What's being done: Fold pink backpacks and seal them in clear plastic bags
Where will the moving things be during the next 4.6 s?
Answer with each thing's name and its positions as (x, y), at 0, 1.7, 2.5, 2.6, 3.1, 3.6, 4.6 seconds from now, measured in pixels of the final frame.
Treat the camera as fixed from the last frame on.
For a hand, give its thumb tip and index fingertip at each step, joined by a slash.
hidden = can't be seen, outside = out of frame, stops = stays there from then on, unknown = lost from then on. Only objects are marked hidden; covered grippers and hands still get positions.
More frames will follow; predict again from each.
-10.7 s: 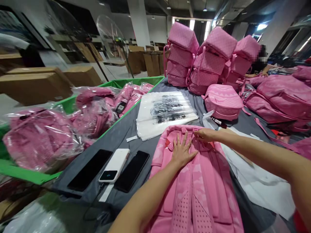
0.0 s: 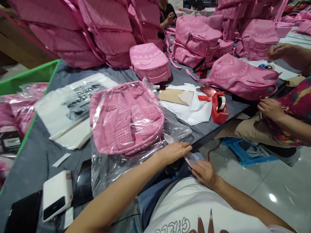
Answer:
clear plastic bag: (130, 131) (138, 128) (140, 129) (139, 130) (135, 134) (138, 136) (138, 135)
left hand: (186, 152)/(187, 153) (174, 134)/(178, 129) (104, 192)/(103, 204) (105, 194)/(103, 204) (108, 201)/(104, 217) (110, 220)/(106, 221) (101, 190)/(106, 194)
right hand: (190, 166)/(188, 168) (190, 138)/(193, 142) (194, 135)/(200, 139) (194, 136)/(199, 140) (198, 136)/(202, 140) (202, 142)/(209, 148) (193, 130)/(196, 132)

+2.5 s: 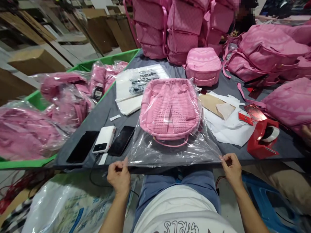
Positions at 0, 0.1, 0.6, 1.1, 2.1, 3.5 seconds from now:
clear plastic bag: (172, 123) (170, 124) (167, 125) (168, 129) (169, 127) (168, 121)
left hand: (127, 158)/(122, 166) (127, 160)/(122, 166) (127, 167)/(119, 177) (120, 182)/(118, 180) (126, 155)/(126, 160) (168, 149)/(161, 145)
right hand: (218, 155)/(223, 163) (217, 156)/(222, 163) (223, 158)/(226, 166) (224, 167)/(230, 179) (220, 150)/(221, 153) (222, 136)/(218, 139)

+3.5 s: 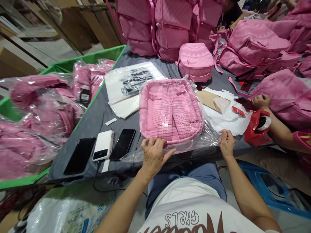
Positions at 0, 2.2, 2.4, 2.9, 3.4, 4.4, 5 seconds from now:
left hand: (175, 147)/(167, 144) (172, 139)/(165, 144) (173, 139)/(165, 145) (171, 137)/(166, 142) (171, 137)/(167, 142) (155, 139)/(151, 142) (156, 139)/(153, 144)
right hand: (224, 130)/(219, 133) (262, 139)/(264, 151) (241, 134)/(242, 144) (184, 136)/(188, 133) (183, 144)/(187, 138) (275, 135)/(278, 143) (272, 136)/(272, 142)

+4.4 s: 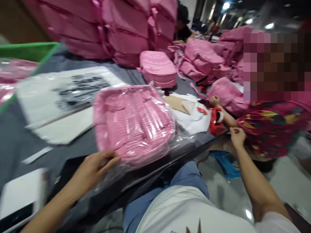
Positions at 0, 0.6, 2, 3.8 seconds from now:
clear plastic bag: (136, 129) (138, 130) (143, 125) hidden
left hand: (124, 157)/(120, 162) (125, 157)/(122, 164) (124, 155)/(120, 161) outside
right hand: (229, 123)/(232, 129) (227, 125)/(228, 129) (125, 166)/(128, 158) (117, 192)/(103, 189)

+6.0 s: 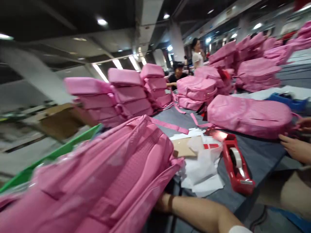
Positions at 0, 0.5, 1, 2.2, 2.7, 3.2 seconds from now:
pink backpack: (152, 151) outside outside outside outside outside

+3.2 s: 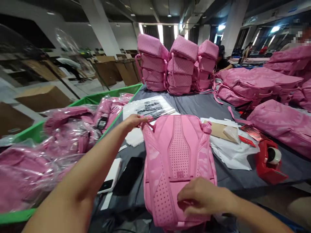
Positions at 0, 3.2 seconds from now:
pink backpack: (179, 167) (178, 155)
left hand: (152, 120)/(145, 121) (202, 122)/(200, 126)
right hand: (182, 214)/(178, 208) (203, 121)/(206, 125)

